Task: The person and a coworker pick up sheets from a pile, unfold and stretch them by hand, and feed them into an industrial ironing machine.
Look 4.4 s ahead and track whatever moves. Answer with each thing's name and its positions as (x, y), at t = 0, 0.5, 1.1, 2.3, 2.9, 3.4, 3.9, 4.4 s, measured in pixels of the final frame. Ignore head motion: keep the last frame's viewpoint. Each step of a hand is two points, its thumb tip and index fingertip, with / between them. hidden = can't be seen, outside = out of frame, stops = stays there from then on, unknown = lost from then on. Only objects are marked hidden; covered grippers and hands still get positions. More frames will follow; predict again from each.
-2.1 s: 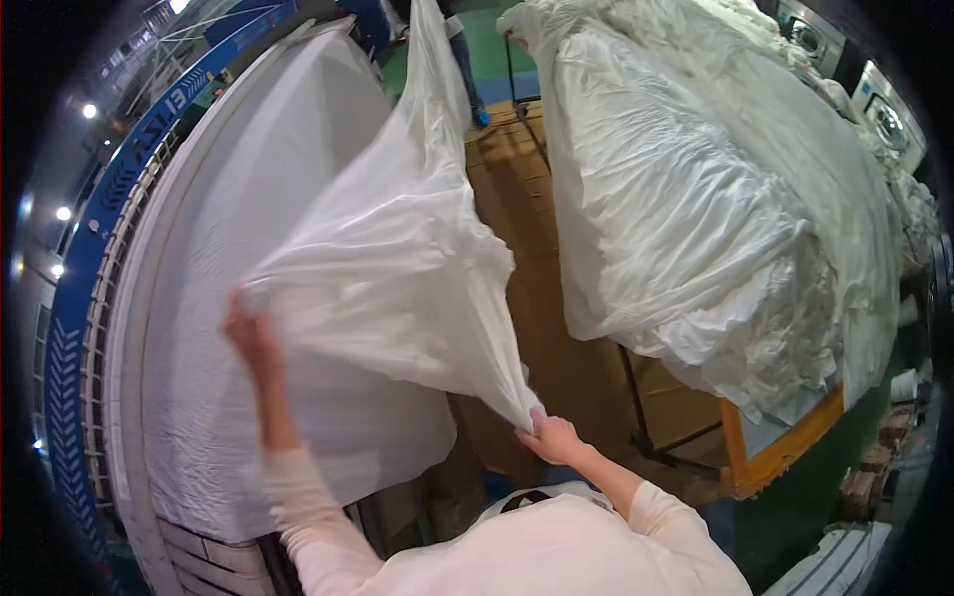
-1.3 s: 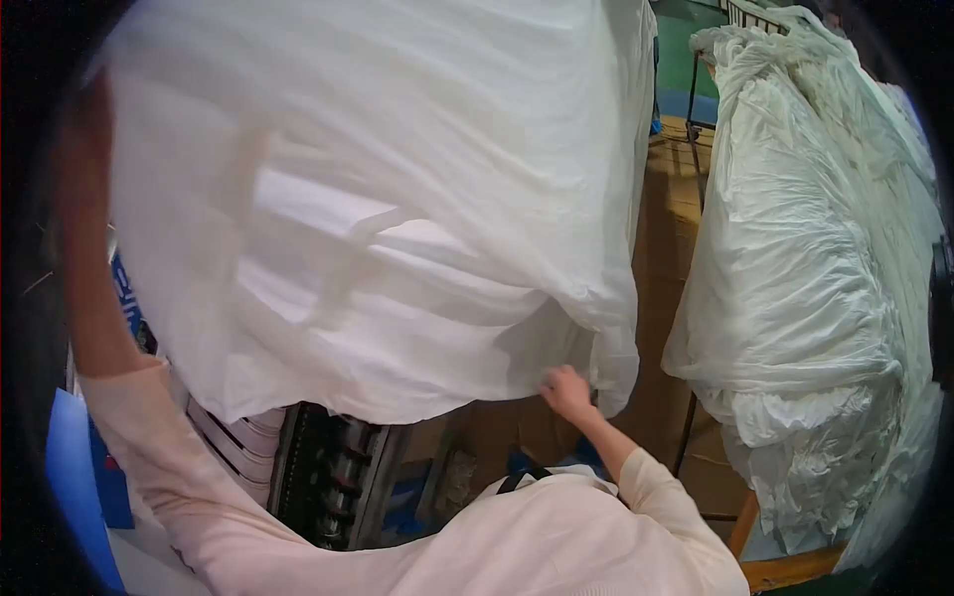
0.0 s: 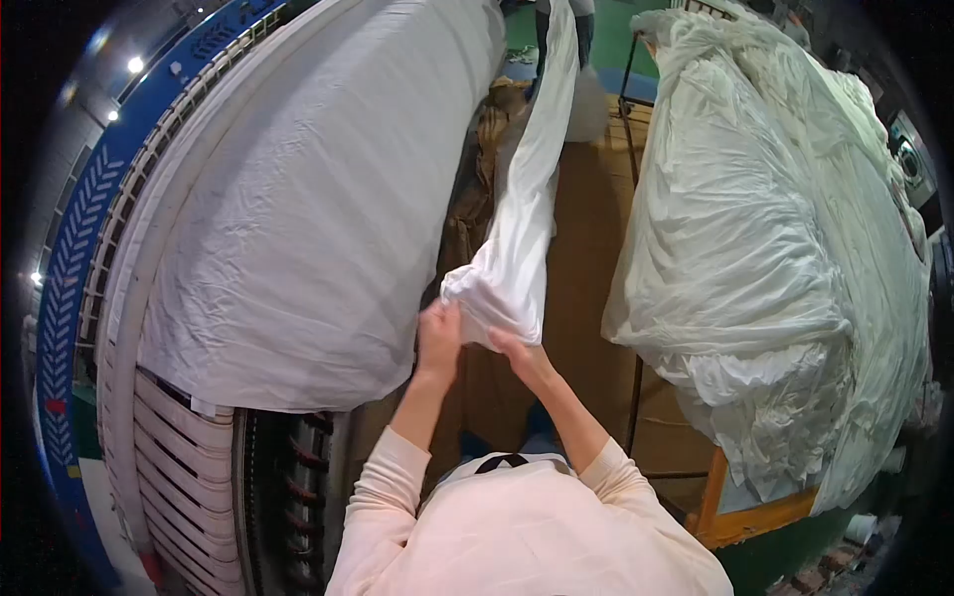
white sheet: (320, 231) (320, 231) (320, 231) (245, 359) (96, 349) stops
white sheet: (522, 216) (455, 84) (586, 234) (357, 301) (309, 321) (253, 306) (254, 316) (186, 385)
left hand: (451, 296)/(459, 311) (140, 106)/(155, 158) (61, 229)/(76, 262) (82, 300)/(100, 331) (97, 380)/(121, 410) (113, 361)/(122, 378) (135, 356)/(133, 349) (217, 475)/(216, 474)
right hand: (497, 327)/(493, 299) (487, 257)/(562, 237) (617, 324)/(703, 270) (368, 445)/(372, 444) (357, 422)/(359, 398) (338, 478)/(309, 467) (298, 465)/(272, 455) (254, 459)/(233, 444)

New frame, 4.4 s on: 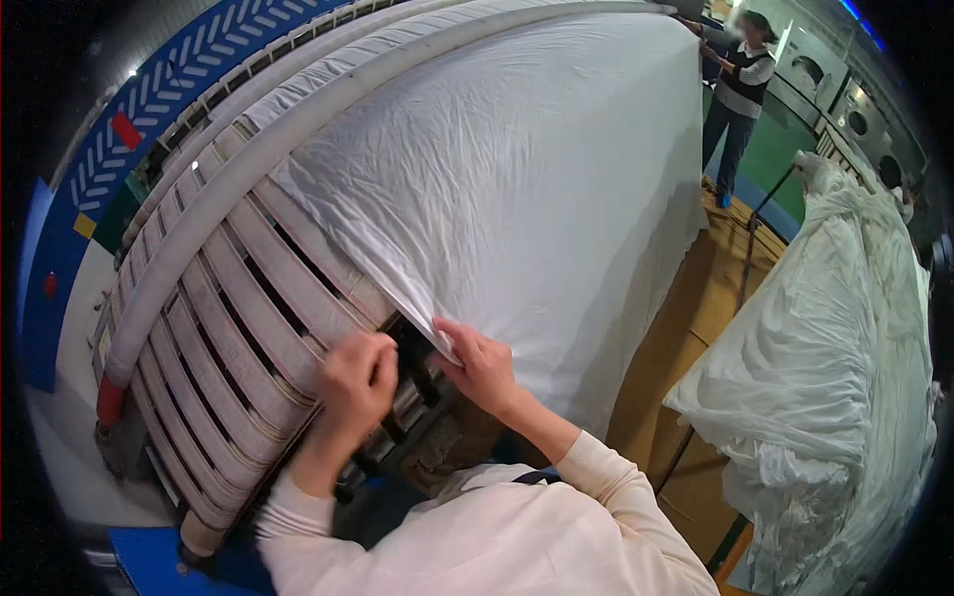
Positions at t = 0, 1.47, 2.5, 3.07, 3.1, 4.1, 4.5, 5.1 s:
white sheet: (522, 209) (571, 185) (681, 166) (384, 19) stops
white sheet: (790, 343) (790, 343) (826, 363) (791, 307) (793, 300) (797, 237) (733, 269) (744, 322)
left hand: (388, 348)/(388, 346) (446, 350)/(439, 340) (556, 399)/(532, 380) (767, 382)/(764, 364) (761, 378)/(755, 365) (881, 331)/(889, 334) (792, 493)/(812, 489) (662, 383)/(683, 409)
right hand: (438, 354)/(439, 321) (466, 366)/(480, 356) (834, 430)/(823, 438) (859, 370)/(851, 375) (859, 377)/(851, 383) (738, 357)/(742, 330) (799, 342)/(782, 319) (809, 408)/(798, 368)

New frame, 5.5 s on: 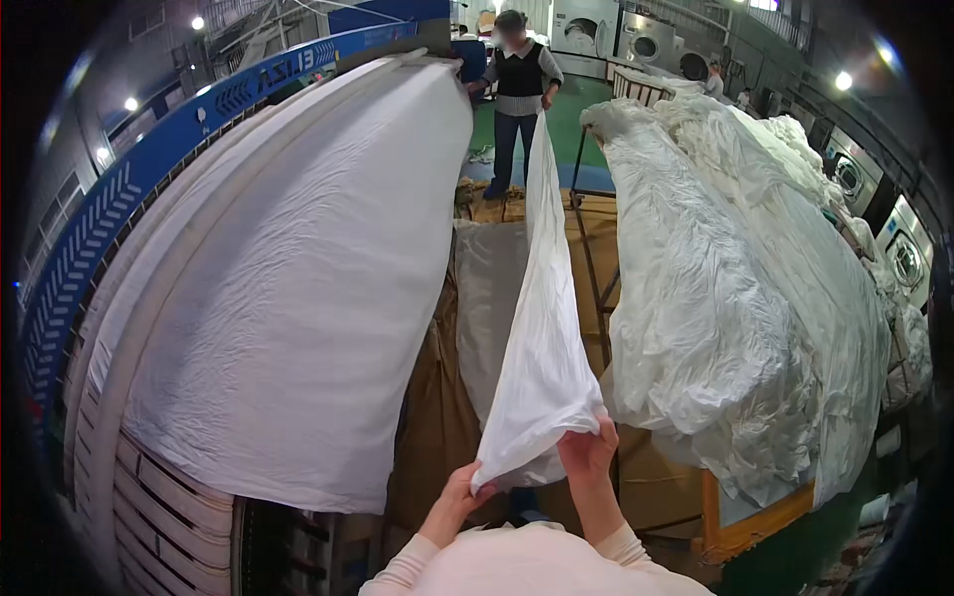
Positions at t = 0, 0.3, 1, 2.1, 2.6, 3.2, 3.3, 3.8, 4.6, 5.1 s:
white sheet: (540, 328) (521, 314) (530, 283) (437, 308) (368, 307) (325, 306) (323, 309) (309, 299) (336, 310) (362, 294)
left hand: (479, 461)/(489, 463) (490, 386)/(500, 393) (534, 417)/(552, 406) (151, 388)/(155, 379) (145, 385)/(142, 383) (142, 392)/(137, 382) (141, 397)/(134, 385) (191, 502)/(187, 497) (324, 496)/(315, 490) (288, 480)/(287, 479)
right hand: (600, 417)/(589, 392) (546, 475)/(549, 478) (495, 514)/(493, 485) (482, 537)/(495, 537) (349, 514)/(335, 504) (299, 500)/(289, 490) (291, 499)/(282, 490) (254, 492)/(249, 483) (400, 487)/(400, 479) (703, 396)/(703, 396)

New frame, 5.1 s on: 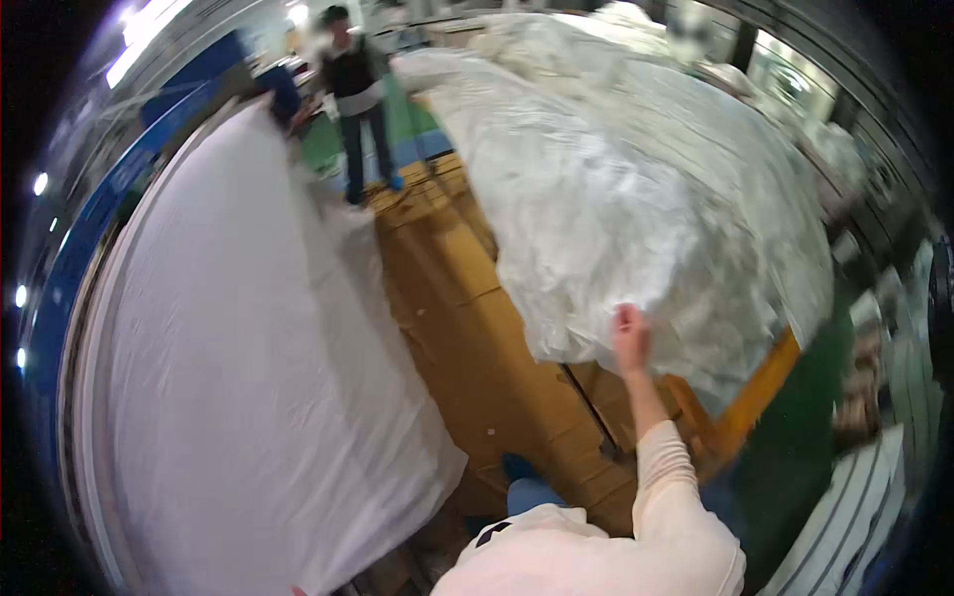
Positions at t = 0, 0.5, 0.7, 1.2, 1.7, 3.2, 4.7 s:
white sheet: (261, 372) (244, 393) (239, 399) (217, 426) (201, 432) stops
white sheet: (574, 223) (541, 182) (533, 166) (337, 265) (316, 301) (396, 334) (400, 348)
left hand: (289, 582)/(291, 580) outside (286, 578)/(294, 585) (285, 584)/(285, 584) (336, 583)/outside (367, 526)/(391, 512) (312, 480)/(320, 478)
right hand: (618, 313)/(620, 313) (692, 224)/(697, 221) (672, 170)/(675, 170) (326, 407)/(328, 409) (344, 414)/(338, 410) (493, 364)/(495, 340) (515, 402)/(507, 385)

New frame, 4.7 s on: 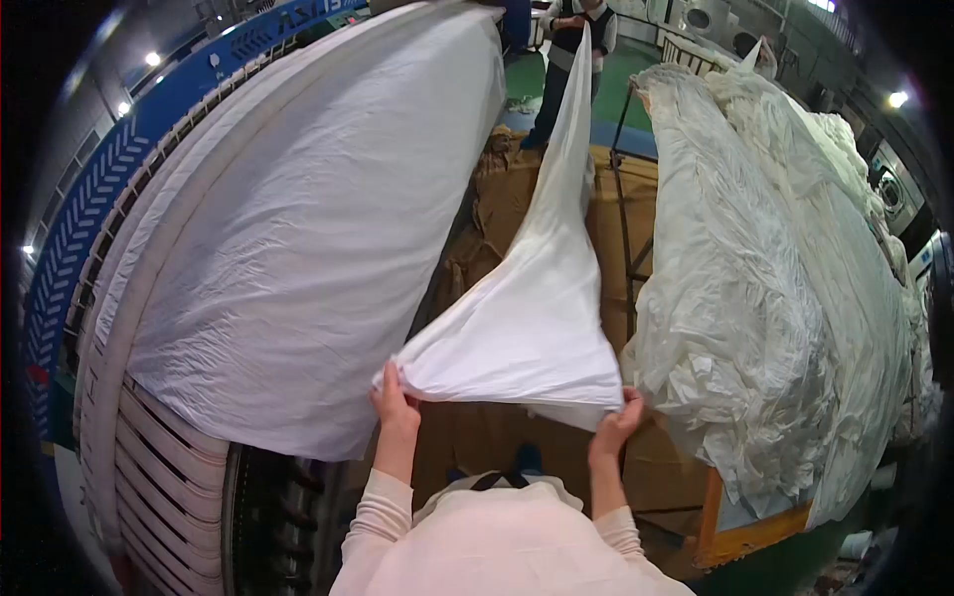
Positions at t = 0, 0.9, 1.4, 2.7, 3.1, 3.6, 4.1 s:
white sheet: (537, 298) (542, 275) (339, 297) (272, 320) (284, 308) (343, 306) (336, 271)
left hand: (388, 361)/(394, 363) (368, 278)/(371, 297) (125, 358)/(126, 378) (317, 483)/(302, 467) (349, 427)/(332, 418) (330, 430)/(329, 425) (296, 431)/(294, 423)
right hand: (615, 408)/(620, 391) (608, 448)/(614, 447) (401, 481)/(399, 473) (295, 447)/(289, 439) (281, 445)/(270, 432) (439, 443)/(461, 416) (419, 449)/(418, 430)

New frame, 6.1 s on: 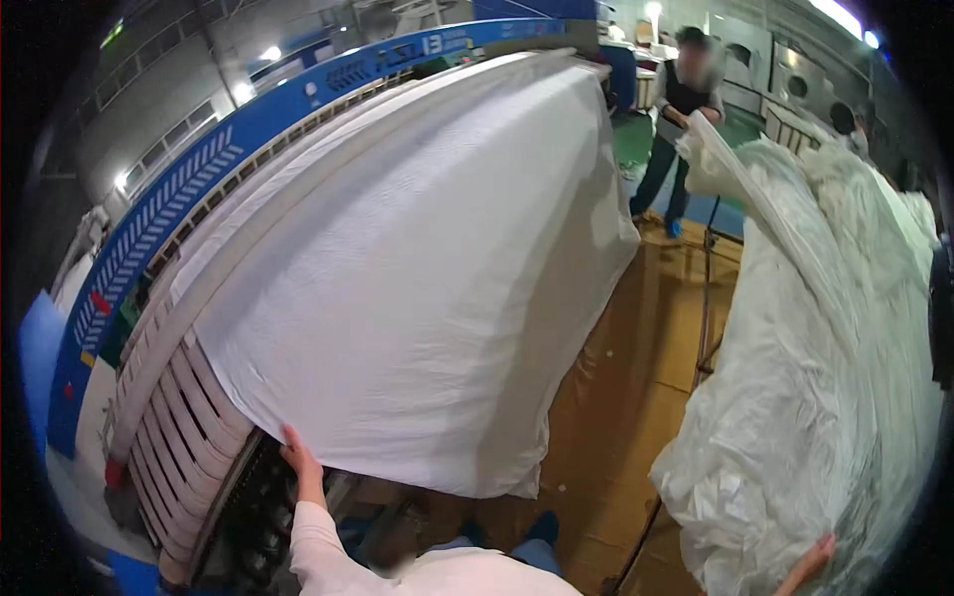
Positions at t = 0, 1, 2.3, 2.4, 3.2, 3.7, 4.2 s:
white sheet: (417, 291) (302, 296) (424, 264) stops
white sheet: (790, 343) (467, 298) (555, 371) (552, 379) (589, 428) (581, 394) (664, 370)
left hand: (284, 425)/(294, 430) (287, 445)/(282, 446) (421, 446)/(404, 401) (418, 436)/(403, 395) (397, 433)/(409, 430) (438, 422)/(433, 428) (575, 462)/(567, 456)
right hand: (828, 535)/(832, 536) (398, 376)/(390, 365) (530, 483)/(502, 480) (535, 486)/(494, 477) (683, 522)/(673, 509) (671, 456)/(650, 447) (774, 447)/(763, 410)

